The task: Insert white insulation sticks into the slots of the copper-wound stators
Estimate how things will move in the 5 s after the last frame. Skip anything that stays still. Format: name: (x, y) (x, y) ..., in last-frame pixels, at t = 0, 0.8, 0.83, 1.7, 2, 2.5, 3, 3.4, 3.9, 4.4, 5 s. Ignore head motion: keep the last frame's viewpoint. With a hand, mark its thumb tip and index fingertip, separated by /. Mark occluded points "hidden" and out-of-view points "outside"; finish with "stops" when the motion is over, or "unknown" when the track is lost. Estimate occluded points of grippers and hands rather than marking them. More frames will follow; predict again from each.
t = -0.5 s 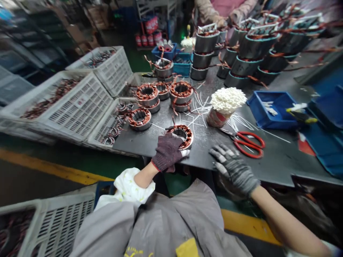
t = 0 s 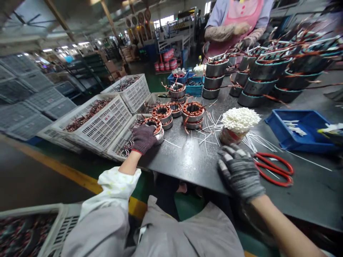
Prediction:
copper-wound stator: (193, 112) (195, 120) (192, 143) (197, 159) (196, 158) (198, 157) stops
white insulation stick: hidden hidden hidden hidden hidden hidden (219, 163) (207, 171) (206, 169) (206, 170) (208, 168)
left hand: (161, 135)/(153, 134) (199, 128)/(194, 126) (199, 134)/(194, 132) (186, 145)/(192, 146) (192, 184)/(198, 179) (197, 171)/(202, 165) (195, 172)/(203, 163) (198, 170)/(202, 159) (203, 169)/(207, 163) (203, 172)/(208, 165) (203, 172)/(206, 165)
right hand: (221, 161)/(219, 154) (215, 171)/(209, 164) (213, 172)/(207, 164) (197, 168)/(197, 163) (197, 170)/(196, 167) (250, 124)/(252, 123) (234, 195)/(225, 193) (218, 191)/(209, 192) (208, 172)/(207, 172) (208, 173)/(207, 172) (213, 171)/(213, 175)

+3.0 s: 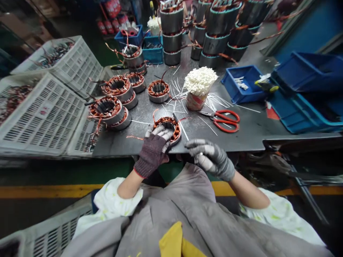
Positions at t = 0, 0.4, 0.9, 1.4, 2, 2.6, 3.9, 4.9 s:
white insulation stick: (184, 131) (176, 141) (175, 140) (175, 140) (176, 138) (175, 141) (191, 113) (187, 111)
left hand: (167, 145)/(172, 134) (169, 142)/(171, 131) (172, 141)/(175, 134) (173, 143)/(176, 135) (173, 143)/(175, 136) (172, 146)/(173, 137) (172, 151)/(174, 147) (169, 144)/(172, 137)
right hand: (199, 154)/(192, 155) (187, 155)/(180, 158) (176, 142)/(177, 142) (177, 142)/(177, 142) (180, 139)/(181, 143) (179, 142)/(179, 146) (176, 134)/(174, 137) unknown

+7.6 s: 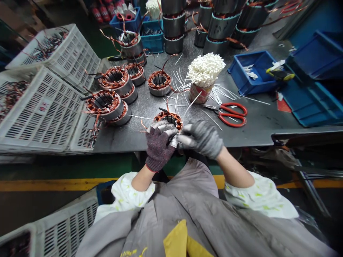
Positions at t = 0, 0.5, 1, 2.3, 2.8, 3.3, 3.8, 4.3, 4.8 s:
white insulation stick: (191, 104) (193, 103) (176, 105) hidden (164, 92) (165, 91) stops
white insulation stick: (180, 133) (192, 135) (192, 106) hidden (179, 101) stops
white insulation stick: hidden hidden hidden hidden (184, 132) (180, 141) (182, 145) (184, 144) (182, 140)
right hand: (177, 136)/(182, 139) (194, 125)/(187, 121) (175, 131)/(168, 126) (210, 80)/(213, 78) (206, 151)/(198, 149) (192, 158)/(184, 158) (198, 165)/(191, 165) (198, 163)/(191, 164) (194, 159)/(187, 160)

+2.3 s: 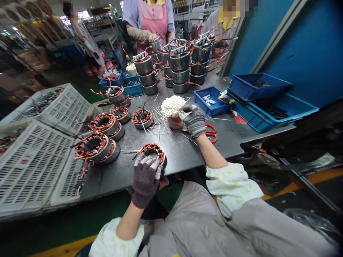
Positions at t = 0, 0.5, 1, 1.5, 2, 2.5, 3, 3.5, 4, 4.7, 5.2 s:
white insulation stick: hidden (165, 160) (166, 169) (169, 172) (169, 171) (167, 168) (168, 172) (181, 175) (177, 173) (164, 167) (163, 164)
right hand: (180, 114)/(182, 112) (186, 174)/(180, 174) (179, 184)/(172, 185) (186, 190)/(180, 191) (184, 188)/(179, 190) (181, 185)/(174, 186) (182, 184)/(177, 187) (175, 173)/(175, 171) (166, 168)/(167, 171) (168, 172)/(166, 171) (163, 165)/(166, 166)

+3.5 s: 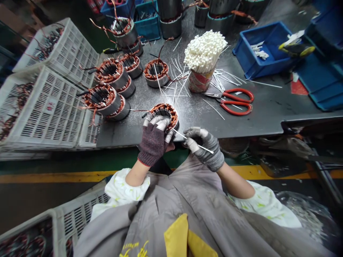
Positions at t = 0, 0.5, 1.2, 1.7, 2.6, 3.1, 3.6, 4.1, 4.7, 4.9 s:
red-handled scissors: (233, 101) (233, 101) (233, 101) (233, 101) (233, 101) (233, 101) (237, 100) (242, 99) (195, 124) (194, 123)
copper-wound stator: (163, 119) (164, 120) (162, 119) (163, 118) (163, 118) (170, 121) (175, 123) (170, 121) (164, 117) (165, 117)
white insulation stick: (175, 92) (182, 90) (181, 89) (181, 88) (181, 89) (172, 90) (178, 112) (171, 115) (160, 113) (161, 113)
white insulation stick: (193, 141) (187, 139) (175, 131) (174, 127) (186, 135) (193, 99) (204, 106) (193, 102) (180, 118) (178, 118)
left hand: (171, 134)/(171, 121) (169, 132)/(168, 122) (168, 125)/(167, 121) (169, 130)/(171, 124) (171, 130)/(172, 123) (170, 134)/(172, 130) (176, 132)/(174, 132) (170, 131)/(170, 128) (161, 125)/(160, 125) (160, 125)/(159, 125)
right hand: (187, 139)/(186, 137) (176, 132)/(176, 136) (180, 136)/(177, 135) (174, 129)/(177, 131) (182, 120)/(181, 128) (178, 127)/(176, 137) unknown

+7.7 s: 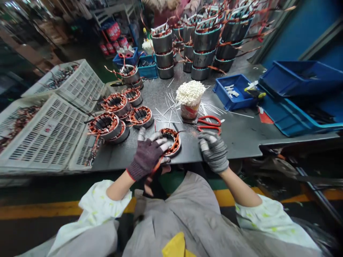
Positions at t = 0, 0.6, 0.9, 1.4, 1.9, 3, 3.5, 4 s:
white insulation stick: hidden hidden hidden hidden (204, 96) (176, 153) (177, 149) (177, 149)
left hand: (169, 159)/(171, 149) (152, 152)/(154, 146) (170, 166)/(176, 158) (167, 155)/(172, 148) (171, 155)/(173, 147) (172, 152)/(176, 144) (175, 155)/(176, 148) (171, 154)/(171, 148)
right hand: (201, 141)/(197, 138) (194, 136)/(195, 138) (171, 152)/(168, 145) (205, 102)/(204, 100) (215, 103)/(216, 104) (178, 153)/(178, 152) (176, 152)/(177, 153) (177, 151)/(176, 156)

